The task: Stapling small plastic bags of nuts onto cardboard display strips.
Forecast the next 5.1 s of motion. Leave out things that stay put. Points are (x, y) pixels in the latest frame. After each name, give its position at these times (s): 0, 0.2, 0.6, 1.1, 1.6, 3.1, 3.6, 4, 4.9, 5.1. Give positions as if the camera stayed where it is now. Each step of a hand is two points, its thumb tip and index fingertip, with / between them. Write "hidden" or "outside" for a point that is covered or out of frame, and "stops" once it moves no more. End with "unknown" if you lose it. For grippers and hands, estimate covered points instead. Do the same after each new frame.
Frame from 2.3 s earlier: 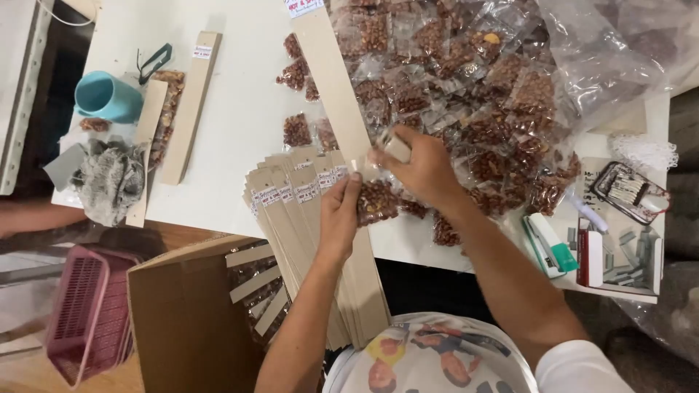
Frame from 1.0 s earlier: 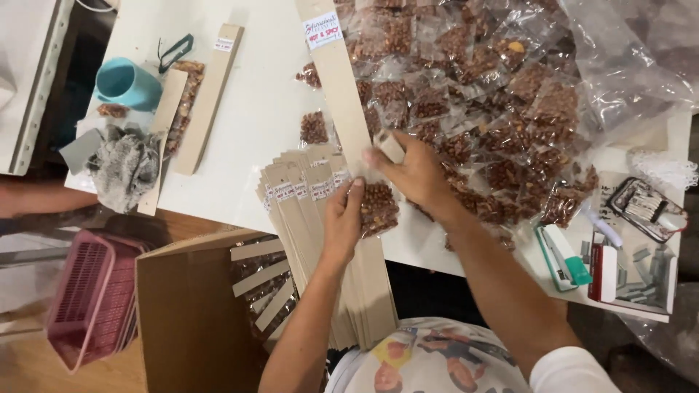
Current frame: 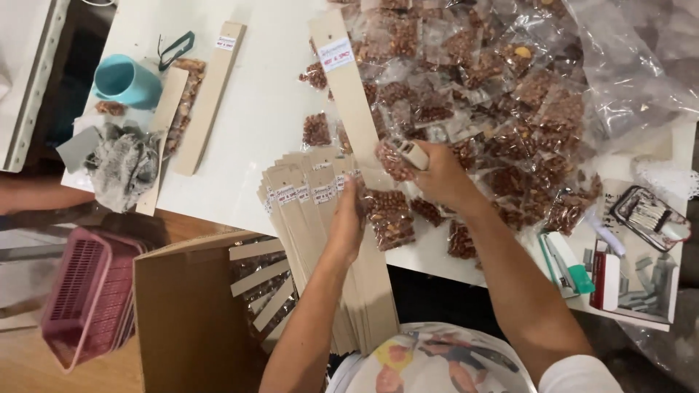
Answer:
beige stapler: (413, 155) (408, 158) (414, 156) (421, 127) (418, 136) (449, 144) (437, 116) (455, 123) (424, 111) (409, 120)
labelled cardboard strip: (355, 115) (359, 116) (363, 113) (364, 112) (366, 138) (393, 137) (402, 140) (395, 147) (397, 162) (400, 170)
small bag of nuts: (394, 162) (393, 167) (392, 191) (391, 193) (398, 195) hidden hidden hidden hidden hidden
small bag of nuts: hidden hidden hidden hidden hidden (441, 152) (414, 182) (410, 183) hidden hidden
left hand: (348, 173)/(361, 177) (350, 171)/(367, 174) (347, 162)/(364, 167) (373, 178)/(386, 193) (380, 180)/(387, 177) (383, 158)/(380, 157) (401, 168)/(416, 174) (397, 167)/(387, 166) (384, 168)/(395, 180) (390, 168)/(403, 167)
right hand: (399, 172)/(399, 165) (391, 169)/(392, 162) (394, 158)/(400, 159) (394, 122)/(397, 135) (411, 135)/(421, 109) (441, 133)/(439, 133) (426, 75)/(412, 100) (460, 123)/(467, 108) (415, 82)/(396, 110) (387, 105)/(388, 124)

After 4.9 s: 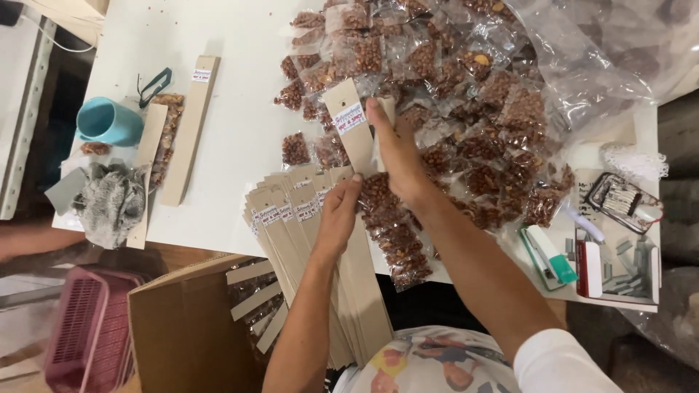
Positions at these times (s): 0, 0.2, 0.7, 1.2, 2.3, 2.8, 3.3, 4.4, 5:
beige stapler: (383, 126) (372, 135) (411, 120) (392, 106) (454, 107) (405, 131) (400, 115) (464, 190) (506, 56)
labelled cardboard strip: (369, 175) (372, 182) (357, 185) (375, 181) (374, 192) (385, 192) (390, 199) (223, 313) hidden
small bag of nuts: hidden hidden (353, 181) (378, 182) (373, 187) hidden hidden hidden hidden
left hand: (357, 182)/(370, 192) (362, 181)/(375, 179) (345, 178)/(349, 176) (357, 172)/(369, 172) (348, 167)/(343, 162) (348, 157)/(368, 153) (369, 170)/(382, 189) (143, 323)/(174, 302) (380, 301)/(359, 268)
right hand: (368, 100)/(359, 126) (348, 123)/(354, 140) (381, 147)/(381, 142) (362, 112)/(373, 121) (441, 113)/(447, 105) (390, 144)/(395, 134) (393, 86)/(371, 113) (453, 154)/(448, 167) (498, 69)/(501, 35)

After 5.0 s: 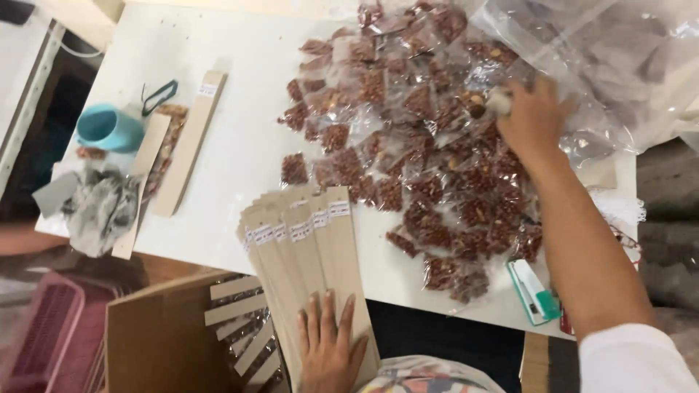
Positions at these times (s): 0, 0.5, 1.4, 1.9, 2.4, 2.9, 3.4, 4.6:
beige stapler: (500, 104) (447, 125) (470, 175) (412, 216) (433, 191) (399, 190) (419, 196) (390, 178)
labelled cardboard strip: (349, 278) (347, 274) (262, 159) (360, 93) (369, 101) (366, 104) (299, 115) (341, 125)
small bag of nuts: hidden hidden hidden (386, 245) (392, 235) (381, 230) (355, 235) (372, 243)
left hand: (369, 333)/(351, 298) (358, 347)/(344, 313) (317, 264)/(318, 254) (360, 212)/(381, 216) (382, 213)/(387, 194) (373, 223)/(357, 191) (341, 218)/(346, 226) (363, 233)/(377, 233)
right hand: (493, 114)/(497, 84) (435, 138)/(451, 111) (461, 180)/(478, 163) (400, 220)/(399, 198) (404, 193)/(408, 176) (400, 151)/(379, 163) (418, 195)/(435, 185) (361, 186)/(371, 180)

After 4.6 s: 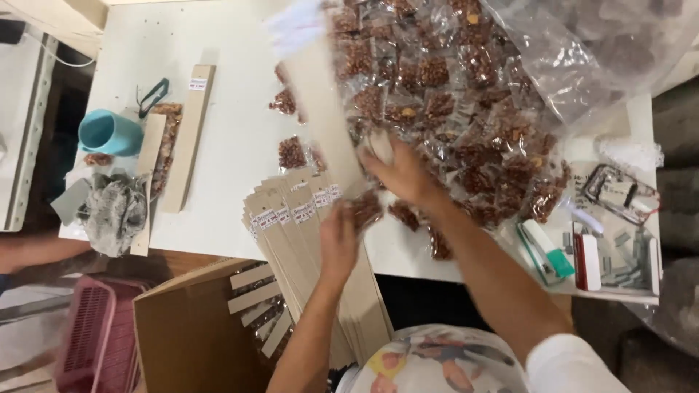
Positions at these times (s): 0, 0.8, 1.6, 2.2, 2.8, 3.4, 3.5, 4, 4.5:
beige stapler: (379, 147) (371, 155) (406, 155) (352, 147) (413, 104) (416, 158) (413, 157) (380, 165) (371, 151)
labelled cardboard strip: (322, 98) (313, 100) (292, 114) (317, 111) (315, 136) (327, 141) (327, 141) (335, 133) (349, 142)
small bag of nuts: (366, 214) (366, 219) (355, 227) (363, 223) (374, 236) (381, 242) (381, 242) (379, 246) (387, 239)
small bag of nuts: hidden hidden (355, 179) (356, 202) (361, 204) (366, 209) (367, 208) hidden hidden
small bag of nuts: hidden hidden hidden hidden hidden (401, 141) (398, 138) (367, 205) (376, 207)
left hand: (356, 205)/(371, 204) (343, 190)/(357, 197) (331, 194)/(325, 189) (339, 189)/(357, 207) (335, 193)/(335, 184) (338, 196)/(344, 190) (341, 193)/(347, 186) (354, 184)/(365, 184) (363, 204)/(374, 202)
right hand: (350, 158)/(362, 152) (351, 169)/(363, 157) (375, 159)/(377, 156) (334, 116)/(324, 139) (415, 119)/(420, 101) (421, 162)/(423, 141) (419, 159)/(420, 145) (368, 175)/(381, 171) (358, 129)/(347, 148)

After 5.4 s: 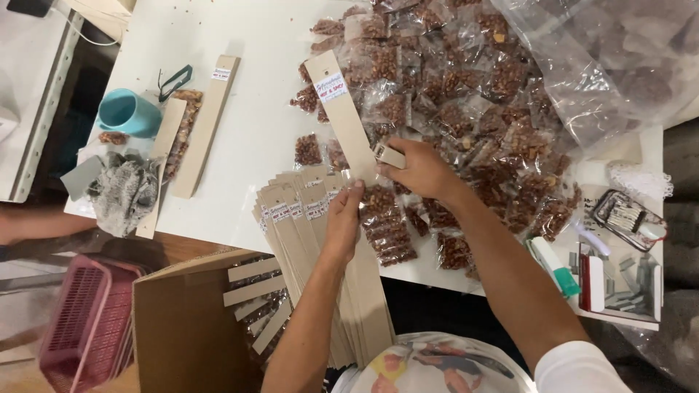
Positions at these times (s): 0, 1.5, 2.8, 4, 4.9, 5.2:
beige stapler: (390, 156) (376, 134) (401, 127) (400, 115) (386, 129) (407, 103)
labelled cardboard strip: (356, 147) (361, 168) (389, 179) (394, 186) (385, 190) (391, 195)
small bag of nuts: (398, 255) (403, 262) (413, 271) (422, 274) (416, 289) (416, 289)
left hand: (361, 182)/(374, 184) (361, 181)/(375, 196) (375, 188)/(385, 196) (381, 175)/(392, 178) (370, 149)/(369, 148) (369, 163)/(383, 180)
right hand: (376, 169)/(382, 163) (367, 112)/(354, 129) (397, 104)/(382, 133) (386, 93)/(371, 123) (378, 143)/(381, 114) (394, 80)/(382, 104)

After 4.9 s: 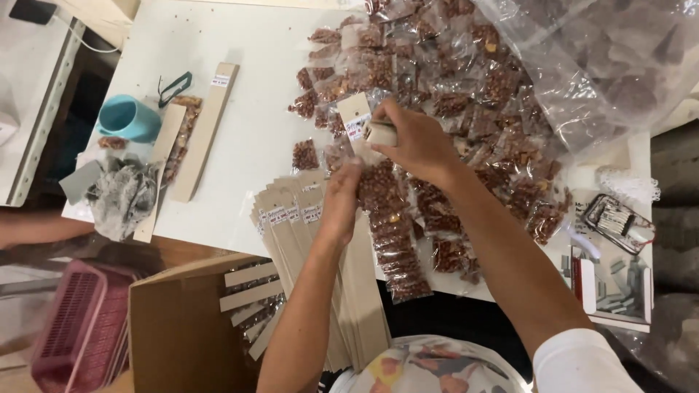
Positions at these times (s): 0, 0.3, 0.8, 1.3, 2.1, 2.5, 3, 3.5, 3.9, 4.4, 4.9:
beige stapler: (381, 134) (401, 109) (412, 166) (455, 218) (544, 247) (444, 245) (398, 177) (399, 182) (431, 190) (425, 198) (380, 220)
labelled cardboard strip: (380, 194) (386, 199) (270, 233) (138, 322) hidden hidden hidden hidden hidden hidden hidden
labelled cardboard strip: hidden hidden hidden hidden hidden (358, 254) (358, 254) (344, 236) (317, 212) (322, 160) (317, 150)
small bag of nuts: (378, 180) (383, 177) (291, 262) hidden hidden hidden hidden hidden hidden hidden hidden
left hand: (365, 154)/(365, 153) (365, 167)/(378, 184) (257, 246)/(271, 265) (120, 334)/(139, 320) (388, 324)/(378, 284) (392, 329)/(376, 288) (367, 323)/(345, 285) (340, 310)/(327, 301) (324, 285)/(313, 280) (333, 246)/(322, 241) (327, 235)/(320, 227)
right hand: (373, 148)/(376, 120) (388, 87)/(376, 110) (401, 204)/(389, 168) (446, 191)/(434, 212) (519, 239)/(526, 237) (461, 244)/(454, 212) (402, 179)/(409, 162) (402, 191)/(413, 175) (427, 178)/(435, 175) (415, 201)/(422, 182) (387, 207)/(390, 206)

